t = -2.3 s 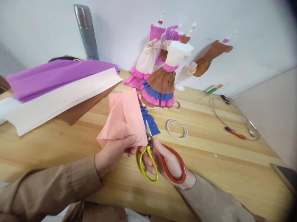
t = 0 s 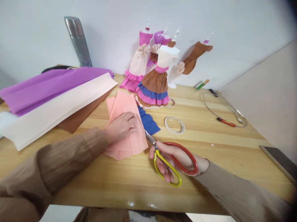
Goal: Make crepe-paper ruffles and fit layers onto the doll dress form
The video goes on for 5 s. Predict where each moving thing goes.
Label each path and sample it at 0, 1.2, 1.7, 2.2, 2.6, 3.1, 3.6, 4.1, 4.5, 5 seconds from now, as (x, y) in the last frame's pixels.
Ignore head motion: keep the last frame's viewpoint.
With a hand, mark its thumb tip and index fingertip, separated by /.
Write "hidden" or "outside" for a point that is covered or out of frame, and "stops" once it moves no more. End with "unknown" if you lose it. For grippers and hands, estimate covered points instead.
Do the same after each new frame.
peach crepe paper sheet: (126, 126) (125, 121) (124, 125) (124, 126) (124, 128) (126, 129) (127, 128) (128, 128) (132, 128) (132, 127)
scissors with red and yellow handles: (164, 154) (164, 143) (159, 135) (154, 129) (152, 128) (159, 128) (162, 126) (151, 129) (158, 126) (159, 126)
left hand: (136, 128)/(137, 124) (142, 138)/(140, 144) (127, 96)/(135, 92) unknown
right hand: (153, 140)/(151, 156) (153, 146)/(153, 137) (147, 138)/(150, 129) (144, 131)/(147, 123) (142, 128)/(145, 122) (144, 131)/(148, 121) (153, 124)/(152, 119) (143, 129)/(145, 122) (147, 125)/(147, 120) (148, 127)/(147, 122)

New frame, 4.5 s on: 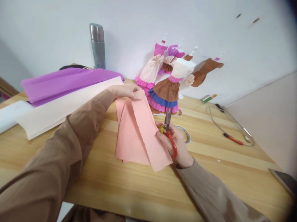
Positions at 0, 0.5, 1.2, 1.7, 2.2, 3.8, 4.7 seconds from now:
peach crepe paper sheet: (141, 131) (142, 130) (141, 129) (138, 130) (140, 130) (158, 143) (162, 147)
scissors with red and yellow handles: (168, 133) (169, 133) (171, 129) (169, 138) (187, 147) stops
left hand: (143, 100)/(140, 99) (142, 100)/(142, 97) (145, 95)/(143, 96) (145, 94)/(144, 96) (149, 95)/(145, 98) (170, 109)/(148, 114) unknown
right hand: (156, 131)/(155, 126) (157, 133)/(156, 128) (159, 128)/(158, 123) (170, 140)/(165, 132) (152, 124)/(152, 128) (170, 116)/(167, 119) (179, 124)/(176, 125)

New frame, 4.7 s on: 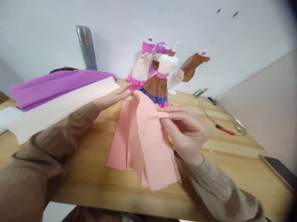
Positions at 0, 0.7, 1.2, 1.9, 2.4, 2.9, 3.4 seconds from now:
peach crepe paper sheet: (144, 141) (145, 153) (135, 145) (129, 146) (129, 146) (131, 145) (131, 144)
right hand: (162, 118)/(159, 119) (169, 114)/(165, 117) (172, 114)/(170, 116) (157, 116)/(155, 122) (157, 118)/(153, 112) (155, 121)/(154, 123) (154, 119)/(157, 124)

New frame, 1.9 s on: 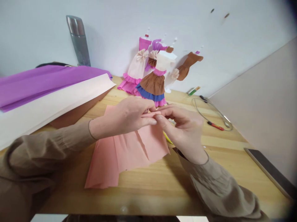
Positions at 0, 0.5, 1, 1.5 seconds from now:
left hand: (157, 120)/(148, 118) (150, 119)/(140, 122) (151, 116)/(145, 118) (150, 119)/(134, 114)
right hand: (157, 115)/(154, 120) (157, 116)/(152, 110) (154, 119)/(153, 122) (153, 117)/(156, 123)

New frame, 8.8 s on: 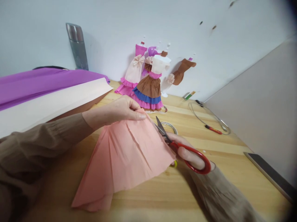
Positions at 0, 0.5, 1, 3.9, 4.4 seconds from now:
left hand: (144, 118)/(139, 121) (148, 124)/(142, 128) (147, 123)/(142, 127) (149, 128)/(141, 131) (149, 130)/(140, 132)

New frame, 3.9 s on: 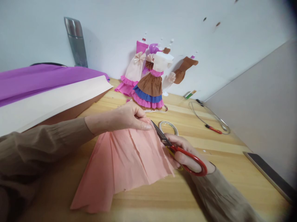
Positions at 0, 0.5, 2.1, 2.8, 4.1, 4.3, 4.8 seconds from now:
peach crepe paper sheet: (124, 160) (124, 161) (122, 162) (118, 161) (118, 163) (118, 165) (119, 166)
scissors with red and yellow handles: (175, 150) hidden (175, 140) (175, 138) (162, 114) (162, 116) (170, 112)
left hand: (150, 127)/(142, 131) (150, 130)/(141, 132) (150, 131)/(137, 132) (158, 161)/(153, 158) (146, 117)/(146, 115) (147, 122)/(144, 117) (146, 110)/(141, 111)

